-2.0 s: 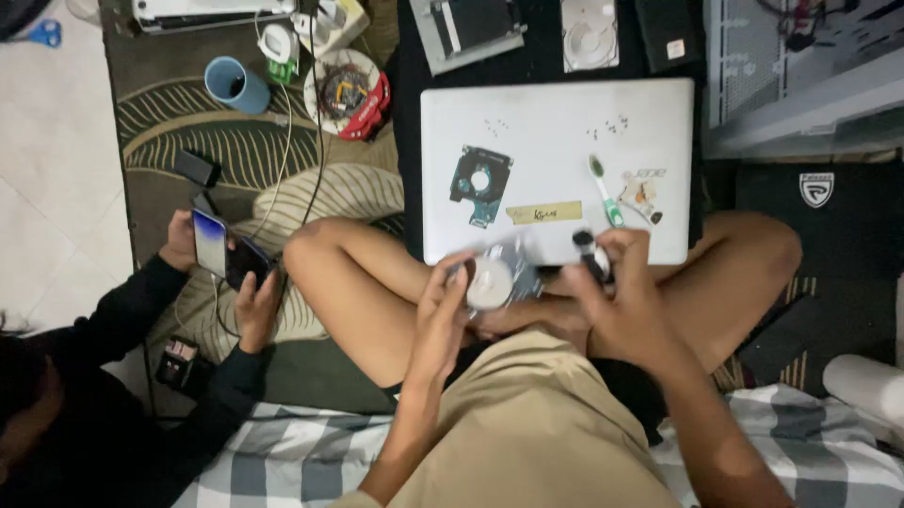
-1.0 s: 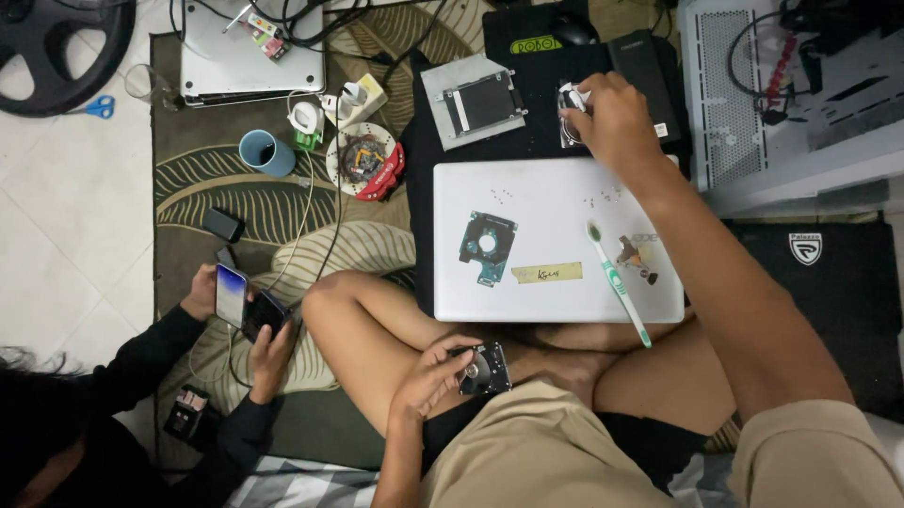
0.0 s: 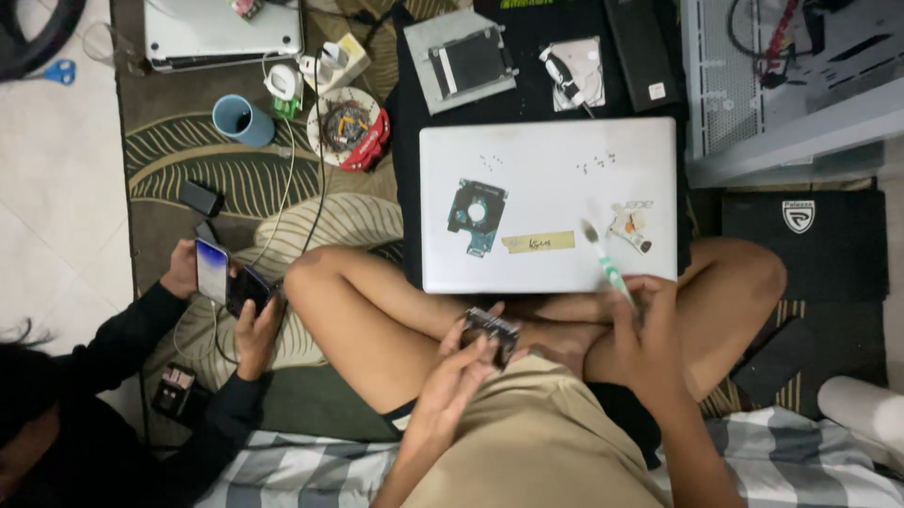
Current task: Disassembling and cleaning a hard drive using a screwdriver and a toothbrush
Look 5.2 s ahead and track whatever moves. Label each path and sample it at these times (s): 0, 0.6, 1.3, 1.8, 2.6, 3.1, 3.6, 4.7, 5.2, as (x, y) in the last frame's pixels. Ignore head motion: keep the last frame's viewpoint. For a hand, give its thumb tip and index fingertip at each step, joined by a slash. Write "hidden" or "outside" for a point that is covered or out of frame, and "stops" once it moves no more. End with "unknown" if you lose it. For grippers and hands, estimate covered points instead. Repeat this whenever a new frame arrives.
open hard drive: (489, 337) (489, 241) (493, 233) (495, 230) (449, 233) (482, 252) (509, 289) (497, 255) (484, 254)
green and white toothbrush: (610, 271) (537, 290) (521, 295) (547, 271) (589, 296) (602, 331) (570, 318) (536, 306) (584, 272)
left hand: (500, 332)/(486, 312) (437, 244)/(466, 220) (424, 235)/(471, 204) (422, 229)/(475, 200) (457, 255)/(420, 216) (434, 254)/(458, 225) (454, 264)/(492, 239) (439, 250)/(467, 219) (487, 272)/(447, 219)
right hand: (618, 297)/(626, 284) (591, 300)/(556, 272) (564, 303)/(540, 273) (573, 279)/(559, 249) (595, 310)/(584, 283) (565, 325)/(563, 301) (564, 312)/(548, 275) (555, 315)/(539, 294) (592, 276)/(586, 264)

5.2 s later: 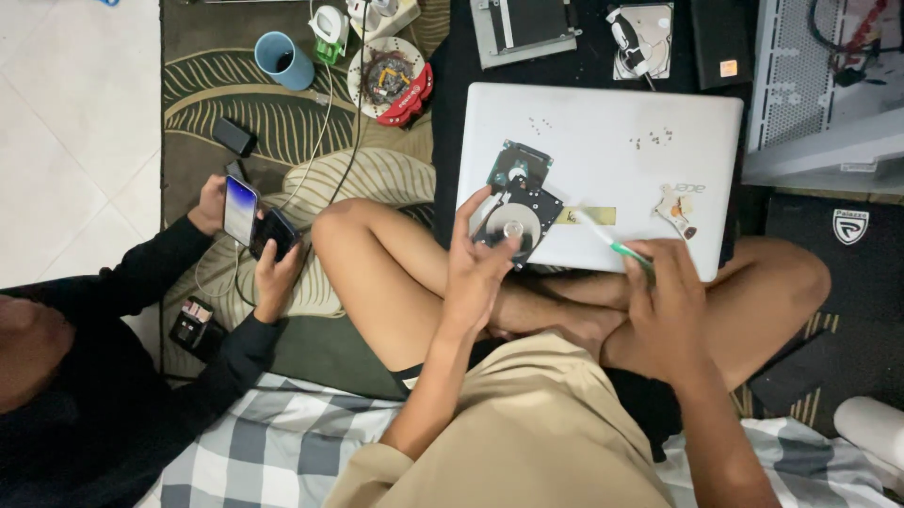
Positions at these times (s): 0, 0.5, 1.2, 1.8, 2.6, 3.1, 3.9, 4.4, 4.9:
open hard drive: (517, 223) (496, 240) (526, 252) (523, 257) (528, 253) (535, 259) (556, 261) (557, 256) (556, 269)
green and white toothbrush: (621, 248) (600, 235) (609, 239) stops
hard drive actuator arm: (678, 223) (678, 223) (678, 223) (677, 222) (689, 211) (686, 234) (578, 268) (581, 261) (600, 250)
left hand: (519, 242)/(482, 184) (493, 256)/(466, 212) (505, 252)/(514, 227) (500, 250)/(508, 234) (504, 250)/(512, 229) (511, 263)/(523, 243) (560, 273)/(558, 267) (564, 267)/(560, 260) (549, 270)/(547, 239)
right hand: (627, 256)/(622, 244) (612, 242)/(615, 225) (688, 216)/(697, 185) (662, 222)/(673, 217) (687, 229)/(694, 216) (695, 228)/(695, 221) (596, 262)/(589, 248) (582, 281)/(592, 251) (593, 259)/(617, 245)

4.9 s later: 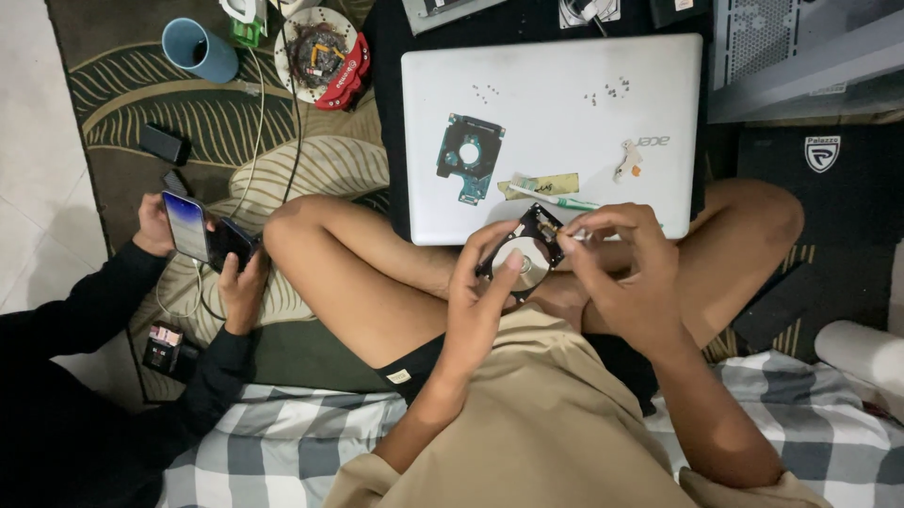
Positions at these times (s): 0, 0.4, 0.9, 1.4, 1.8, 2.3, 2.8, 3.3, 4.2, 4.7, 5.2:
open hard drive: (525, 254) (523, 261) (522, 263) (521, 267) (519, 267) (526, 277) (519, 291) (517, 286) stops
hard drive actuator arm: (568, 234) (543, 227) (539, 228) (538, 232) (533, 234) (534, 244) (522, 264) (522, 268) (533, 273) (537, 271) (533, 265)
left hand: (518, 257)/(513, 222) (514, 269)/(503, 220) (510, 274)/(502, 224) (504, 271)/(502, 227) (504, 274)/(500, 227) (499, 274)/(513, 244) (516, 267)/(496, 264) (506, 260)/(492, 240) (519, 265)/(510, 241) (517, 261)/(508, 240) (515, 257)/(504, 233)
right hand: (564, 241)/(587, 223) (547, 244)/(544, 230) (561, 248)/(534, 236) (568, 252)/(539, 245) (545, 271)/(536, 250) (543, 285)/(529, 259) (554, 278)/(524, 280) (550, 285)/(528, 285) (547, 275)/(546, 255) (566, 266)/(550, 251) (558, 266)/(541, 246)

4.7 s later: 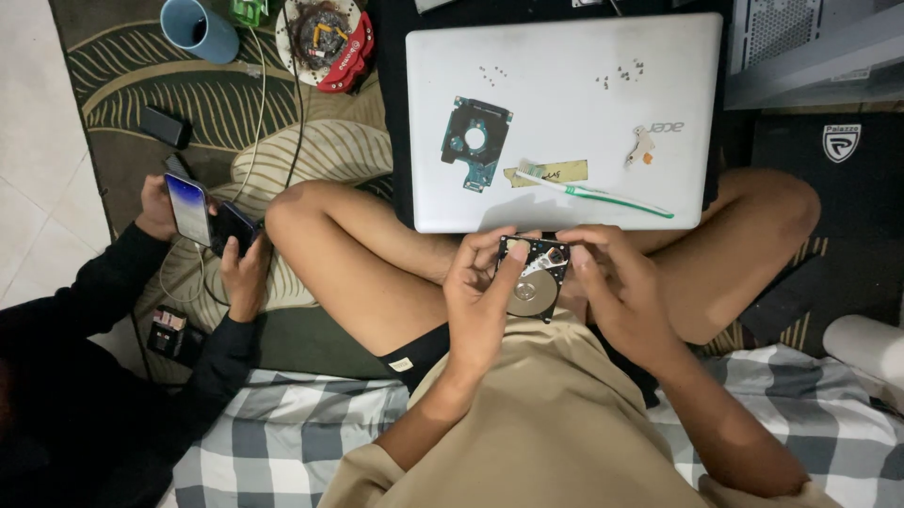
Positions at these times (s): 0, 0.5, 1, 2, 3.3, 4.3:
open hard drive: (531, 278) (529, 273) (530, 272) (551, 243) (517, 198) (529, 184)
green and white toothbrush: (593, 193) (593, 193) (593, 193) (593, 193) (622, 166) (626, 166)
hard drive actuator arm: (545, 261) (541, 255) (543, 253) (571, 227) (535, 189) (547, 176)
left hand: (525, 251)/(515, 228) (522, 246)/(511, 222) (519, 244)/(514, 221) (509, 279)/(510, 261) (480, 229)/(468, 201) (494, 251)/(474, 201)
right hand: (576, 256)/(559, 240) (567, 256)/(550, 235) (571, 256)/(556, 231) (592, 250)/(597, 215) (630, 158)/(636, 143) outside

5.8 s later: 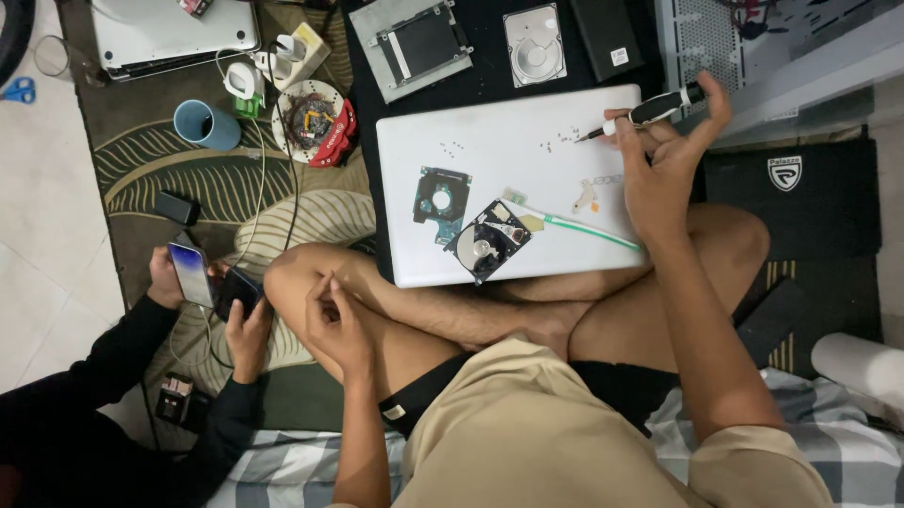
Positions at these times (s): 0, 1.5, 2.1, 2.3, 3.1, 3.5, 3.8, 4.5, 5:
black and white screwdriver: (651, 110) (684, 136) (735, 270) (733, 279) (740, 268) (728, 267) (728, 262) (733, 336) (719, 334)
tiny screw: hidden hidden (578, 301) (582, 308) hidden hidden hidden (586, 277) (574, 273)
left hand: (334, 285)/(333, 276) (321, 286)/(318, 275) (579, 326)/(575, 291) (581, 322)/(575, 301) (543, 156)/(546, 142) (568, 146)/(563, 141) (571, 141)/(567, 135) (557, 251)/(571, 261) (558, 264)/(576, 267)
right hand: (622, 129)/(701, 80) (656, 143)/(751, 112) (677, 269)/(863, 246) (701, 291)/(865, 269) (723, 278)/(794, 263) (710, 274)/(778, 261) (712, 270)/(778, 258) (643, 327)/(651, 296) (638, 321)/(637, 283)

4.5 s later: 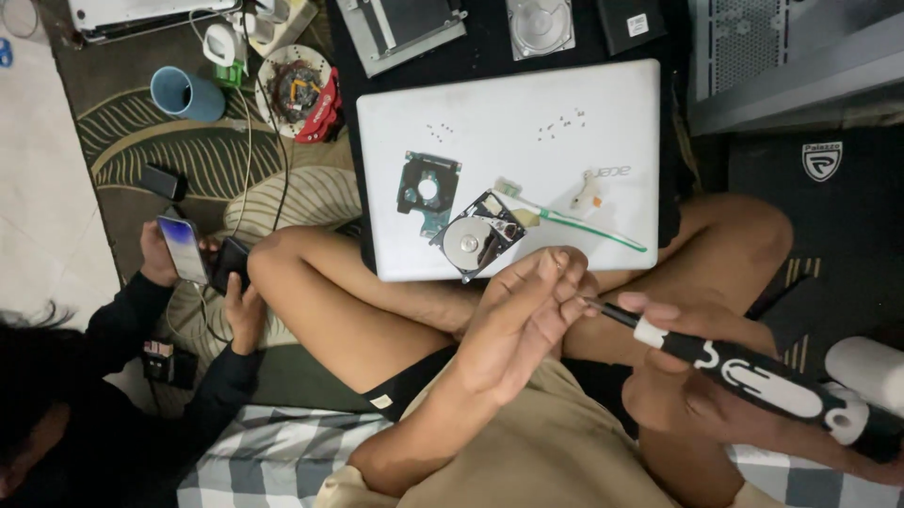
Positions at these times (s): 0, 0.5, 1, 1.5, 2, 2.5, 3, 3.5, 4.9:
black and white screwdriver: (746, 375) (732, 372) (730, 374) (693, 359) (651, 319) (696, 283) (707, 220) (694, 122) (671, 98)
left hand: (550, 266)/(566, 278) (550, 283)/(570, 287) (550, 284)/(576, 288) (555, 283)/(580, 280) (533, 264)/(554, 269) (532, 231)/(547, 223) (544, 126)/(549, 121) (547, 123)/(552, 114) (545, 120)/(552, 113)
right hand: (645, 348)/(656, 316) (640, 340)/(642, 300) (645, 326)/(665, 308) (641, 359)/(656, 315) (735, 344)/(659, 260) (653, 261)/(801, 297) (666, 223)/(784, 205) (649, 144)/(776, 92) (632, 120)/(746, 62)

